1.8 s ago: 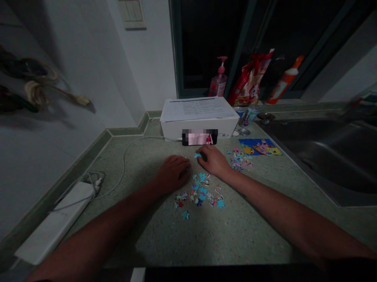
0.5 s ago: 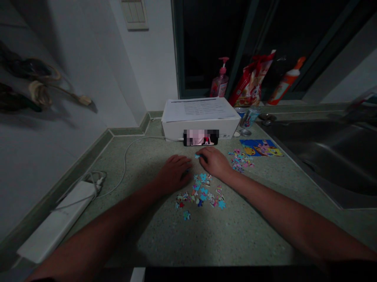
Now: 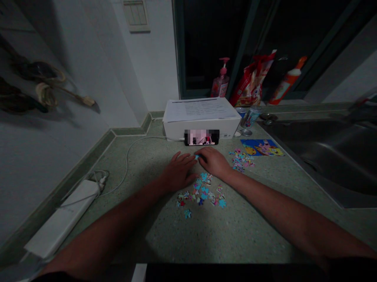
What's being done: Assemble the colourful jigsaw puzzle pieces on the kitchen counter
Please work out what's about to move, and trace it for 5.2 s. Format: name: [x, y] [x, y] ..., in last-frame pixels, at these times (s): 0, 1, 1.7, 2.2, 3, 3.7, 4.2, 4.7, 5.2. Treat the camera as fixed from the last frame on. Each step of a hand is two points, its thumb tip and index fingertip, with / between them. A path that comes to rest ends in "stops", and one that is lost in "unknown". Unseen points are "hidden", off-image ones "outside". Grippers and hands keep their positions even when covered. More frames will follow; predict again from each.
left hand: [197, 175]/[198, 163] [183, 165]/[185, 164] [184, 166]/[188, 166] [184, 166]/[188, 166] [183, 168]/[187, 167] [187, 180]/[188, 180] [190, 193]/[192, 194] stops
right hand: [201, 158]/[194, 156] [209, 161]/[203, 162] stops

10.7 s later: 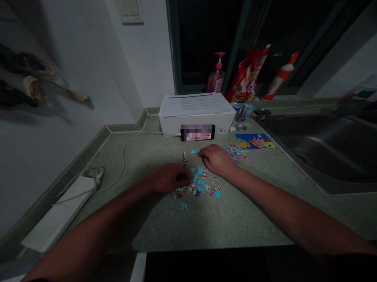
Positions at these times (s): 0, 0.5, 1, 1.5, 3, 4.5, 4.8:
left hand: [189, 183]/[186, 184] [189, 183]/[186, 184] [188, 183]/[186, 184] [188, 183]/[186, 184] [188, 182]/[186, 183] [176, 190]/[178, 190] [175, 190]/[177, 190]

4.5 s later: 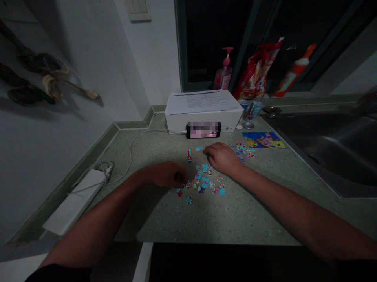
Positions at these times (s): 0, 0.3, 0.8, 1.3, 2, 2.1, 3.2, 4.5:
left hand: [181, 186]/[183, 186] [180, 186]/[182, 186] [186, 183]/[186, 183] [192, 181]/[194, 179] [194, 181]/[196, 179] [195, 181]/[196, 181] [195, 177]/[199, 173] [193, 179]/[194, 176]

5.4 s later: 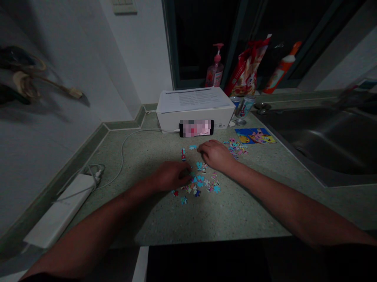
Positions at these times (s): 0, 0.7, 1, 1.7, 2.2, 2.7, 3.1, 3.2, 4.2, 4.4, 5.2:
left hand: [189, 178]/[188, 175] [189, 177]/[189, 174] [188, 178]/[188, 174] [188, 178]/[188, 174] [188, 178]/[190, 173] [188, 178]/[189, 174] [188, 178]/[188, 175] [189, 178]/[188, 174] [179, 161]/[180, 161] [176, 163]/[177, 163] [175, 181]/[174, 184]

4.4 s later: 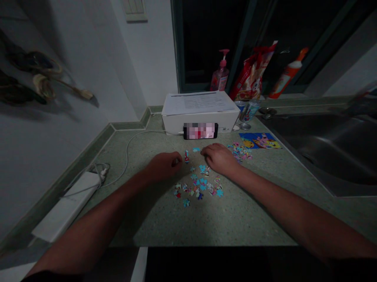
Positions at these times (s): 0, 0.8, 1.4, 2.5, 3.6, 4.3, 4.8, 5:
left hand: [179, 165]/[180, 165] [178, 183]/[177, 185] [179, 184]/[178, 187] [184, 207]/[187, 204] [188, 168]/[192, 169] [187, 165]/[191, 164] [184, 161]/[189, 158] [183, 161]/[188, 157]
right hand: [208, 156]/[201, 156] [208, 156]/[202, 156] [208, 156]/[201, 157] [208, 156]/[202, 156] [196, 167]/[190, 162] [195, 168]/[189, 164] [197, 154]/[195, 150] [191, 150]/[191, 148]

